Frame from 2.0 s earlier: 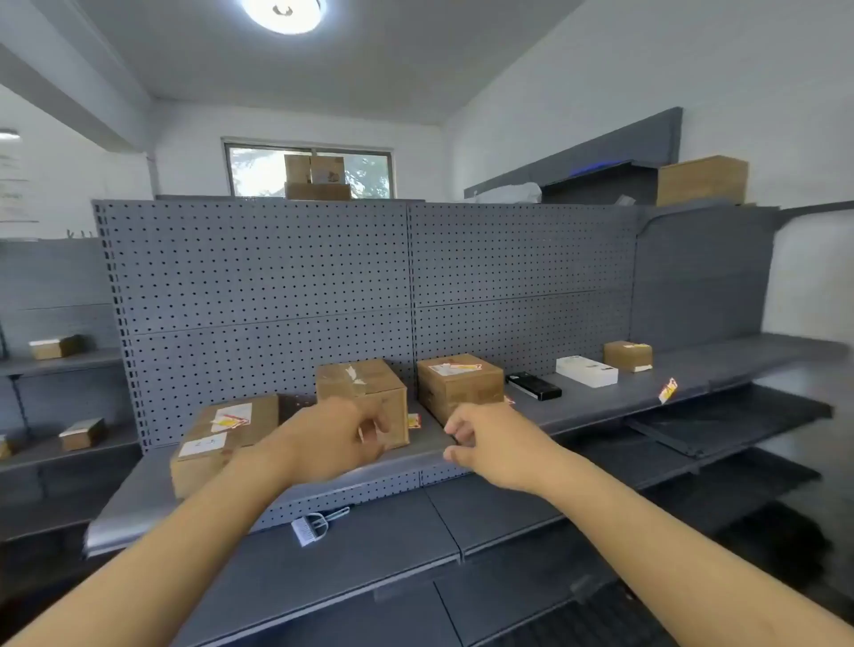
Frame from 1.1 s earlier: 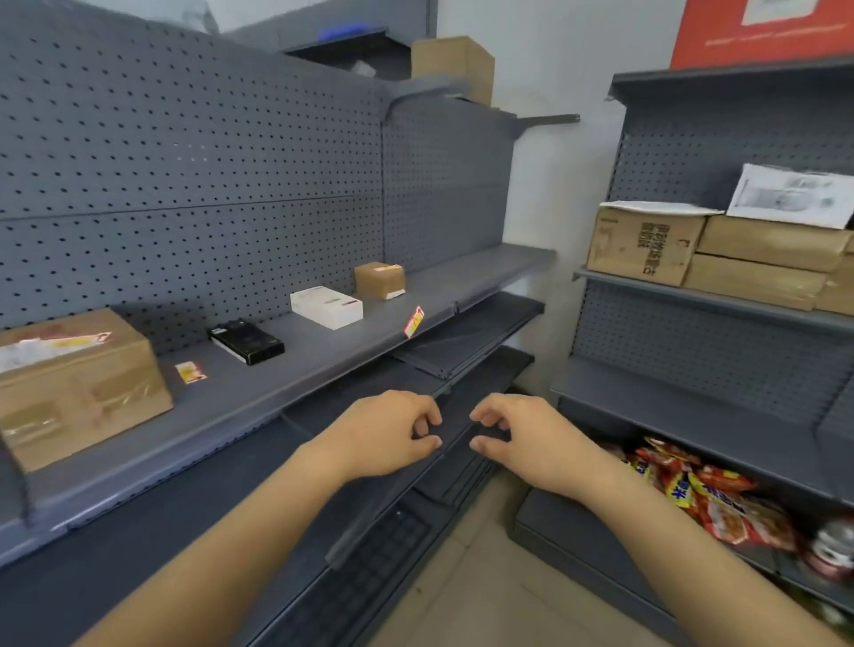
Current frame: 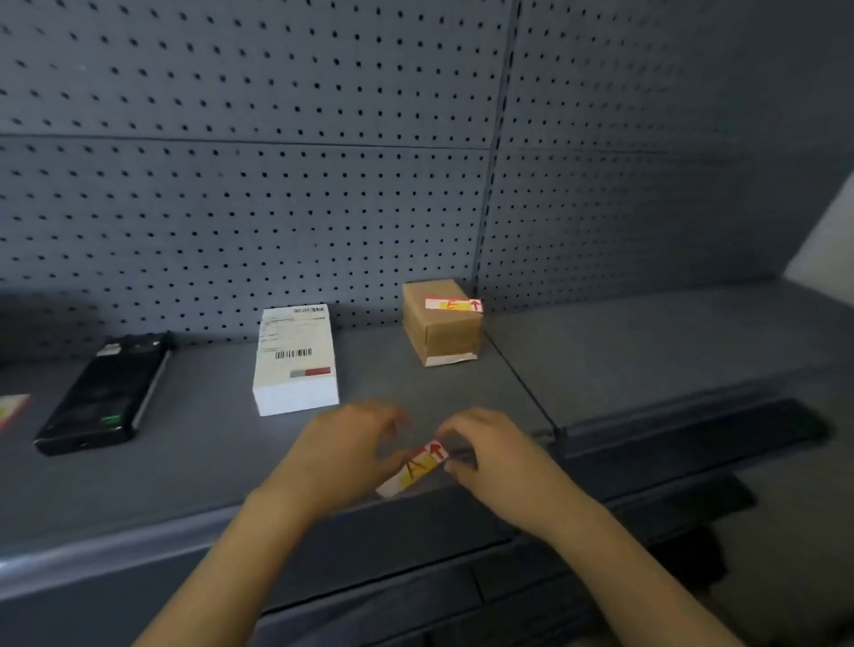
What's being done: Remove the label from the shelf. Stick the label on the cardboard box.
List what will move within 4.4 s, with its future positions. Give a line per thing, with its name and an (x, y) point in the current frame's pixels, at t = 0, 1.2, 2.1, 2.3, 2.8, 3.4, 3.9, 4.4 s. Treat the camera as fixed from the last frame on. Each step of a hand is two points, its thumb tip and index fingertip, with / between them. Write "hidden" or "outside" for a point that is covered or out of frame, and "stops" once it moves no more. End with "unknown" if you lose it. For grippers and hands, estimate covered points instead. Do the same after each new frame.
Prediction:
red and yellow label marked A: (414, 468) (229, 454) hidden hidden hidden hidden hidden hidden
left hand: (420, 450)/(414, 418) (167, 458)/(155, 428) unknown
right hand: (443, 456)/(433, 431) (245, 444)/(227, 446) unknown

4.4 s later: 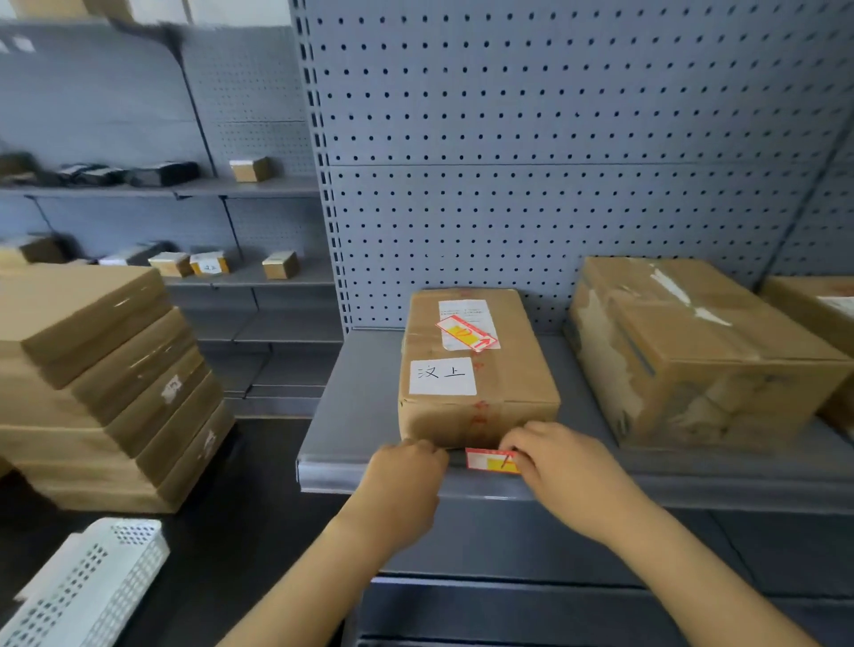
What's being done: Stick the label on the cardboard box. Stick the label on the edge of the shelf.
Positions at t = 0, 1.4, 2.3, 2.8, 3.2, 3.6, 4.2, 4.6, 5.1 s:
left hand: (431, 477)/(441, 462) (453, 472)/(465, 453) outside outside outside outside outside outside outside
right hand: (513, 446)/(495, 447) (514, 454)/(495, 444) outside outside outside outside outside outside outside

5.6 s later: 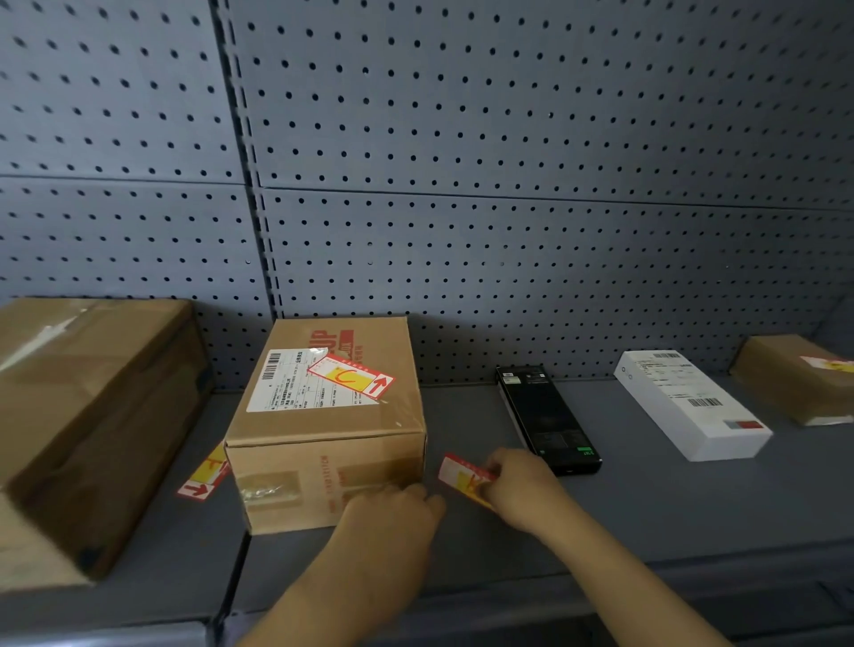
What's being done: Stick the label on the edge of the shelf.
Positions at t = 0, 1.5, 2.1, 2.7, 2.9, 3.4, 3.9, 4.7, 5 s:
red and yellow label marked B: (468, 480) outside outside outside outside outside outside outside hidden
left hand: (418, 528)/(432, 496) outside outside outside outside outside outside outside outside
right hand: (487, 484)/(483, 477) outside outside outside outside outside outside outside outside/(7, 599)

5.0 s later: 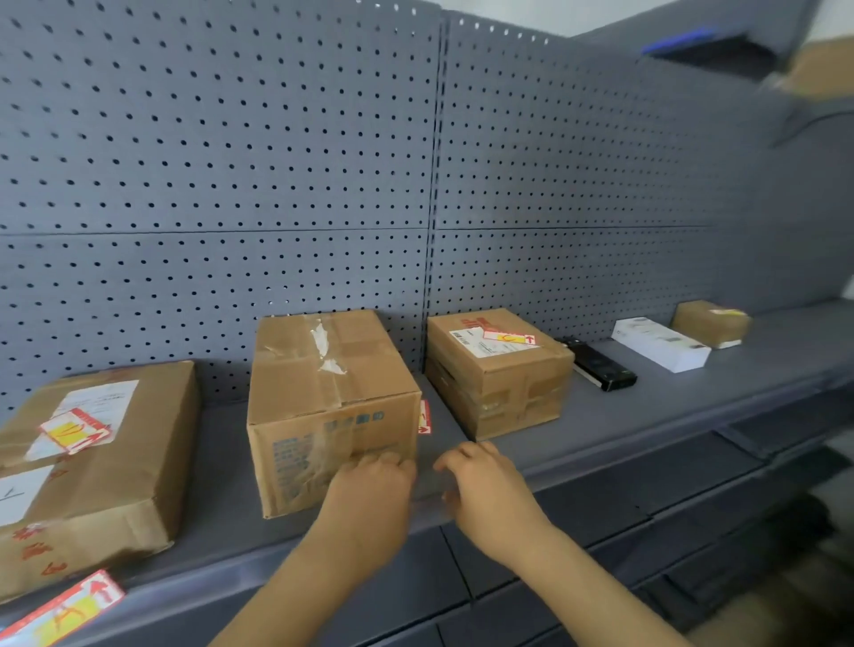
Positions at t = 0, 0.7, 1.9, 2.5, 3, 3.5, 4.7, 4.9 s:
red and yellow label marked C: (508, 337) (508, 337) (512, 331) (543, 326) (621, 434) (642, 476) (577, 449) (583, 449)
left hand: (410, 486)/(412, 468) (511, 351)/(513, 337) (487, 309)/(478, 299) (529, 333)/(515, 317) (588, 460)/(580, 437) (582, 491)/(565, 461) (563, 489)/(559, 456) (564, 487)/(560, 459)
right hand: (454, 483)/(432, 453) (566, 357)/(556, 345) (504, 335)/(497, 326) (543, 317)/(528, 317) (611, 434)/(605, 433) (631, 478)/(626, 475) (565, 449)/(559, 446) (570, 449)/(563, 445)

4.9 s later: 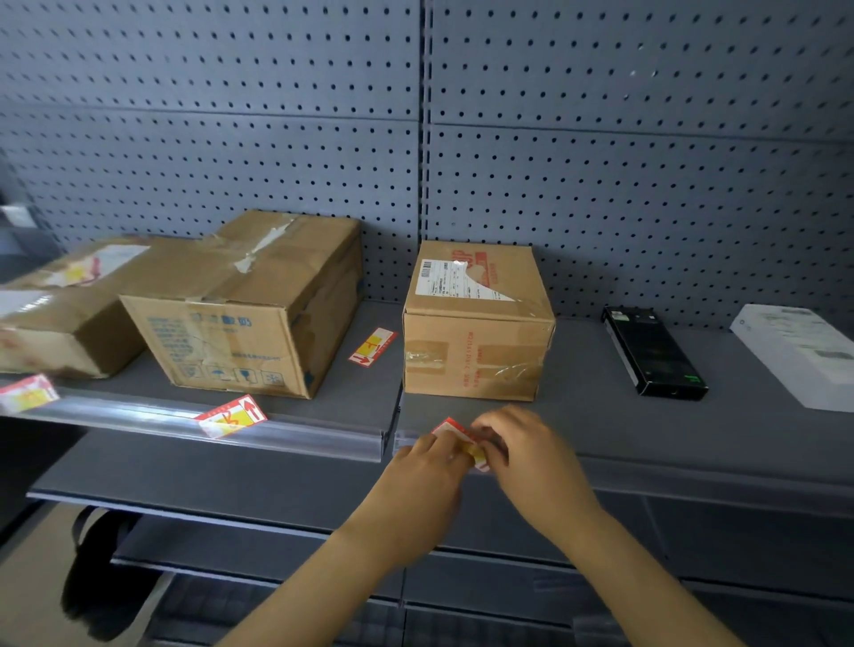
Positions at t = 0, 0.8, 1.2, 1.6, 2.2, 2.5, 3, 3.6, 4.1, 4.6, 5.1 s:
red and yellow label marked D: (81, 271) (81, 271) (81, 271) (81, 271) (81, 271) (81, 271) (81, 271) (84, 274) (46, 257) (78, 318) (246, 597)
left hand: (452, 479)/(474, 446) (561, 482)/(571, 470) (523, 483)/(534, 464) (285, 444)/(291, 428) outside outside outside outside/(2, 237) outside/(25, 243) (57, 297)/(91, 287) (209, 522)/(266, 492)
right hand: (480, 438)/(472, 430) (619, 455)/(603, 434) (571, 436)/(558, 418) (339, 411)/(322, 398) outside outside outside (71, 271)/(91, 278) (41, 253)/(48, 244) (72, 312)/(76, 308) (239, 611)/(256, 586)

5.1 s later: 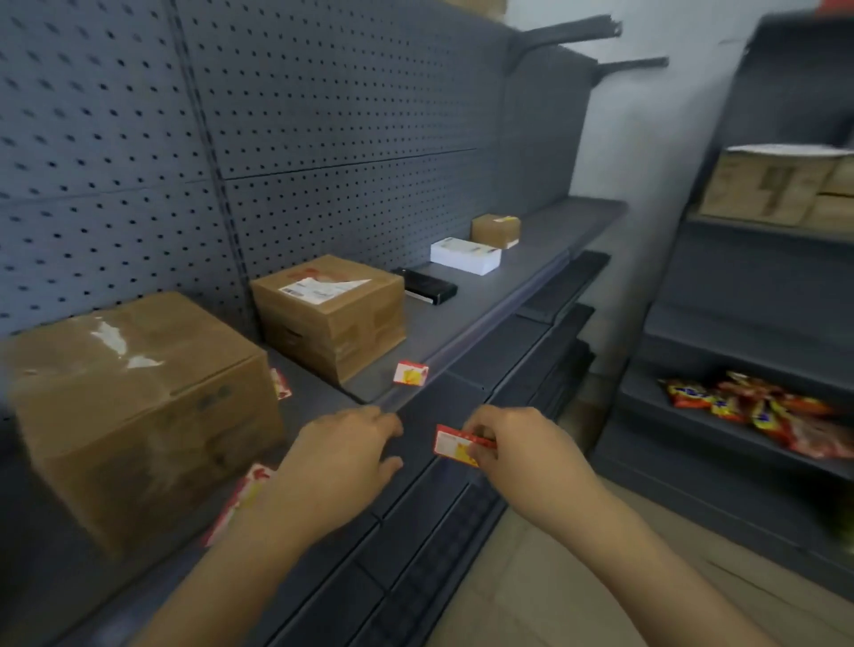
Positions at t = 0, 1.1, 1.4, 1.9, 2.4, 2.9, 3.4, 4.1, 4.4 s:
red and yellow label marked D: (463, 448) (584, 333) (562, 322) (514, 313) (493, 295) (489, 312) (500, 303) hidden hidden
left hand: (414, 446)/(415, 414) (548, 335)/(543, 327) (531, 338)/(521, 322) (499, 346)/(488, 322) (498, 337)/(490, 320) (503, 337)/(492, 315) (500, 300)/(493, 308) (530, 252)/(528, 244) (537, 231)/(531, 229)
right hand: (473, 443)/(465, 435) (589, 326)/(584, 326) (567, 322)/(564, 319) (518, 310)/(513, 307) (497, 292)/(492, 289) (494, 304)/(489, 304) (510, 274)/(496, 272) (551, 239)/(542, 237) (553, 229)/(545, 228)

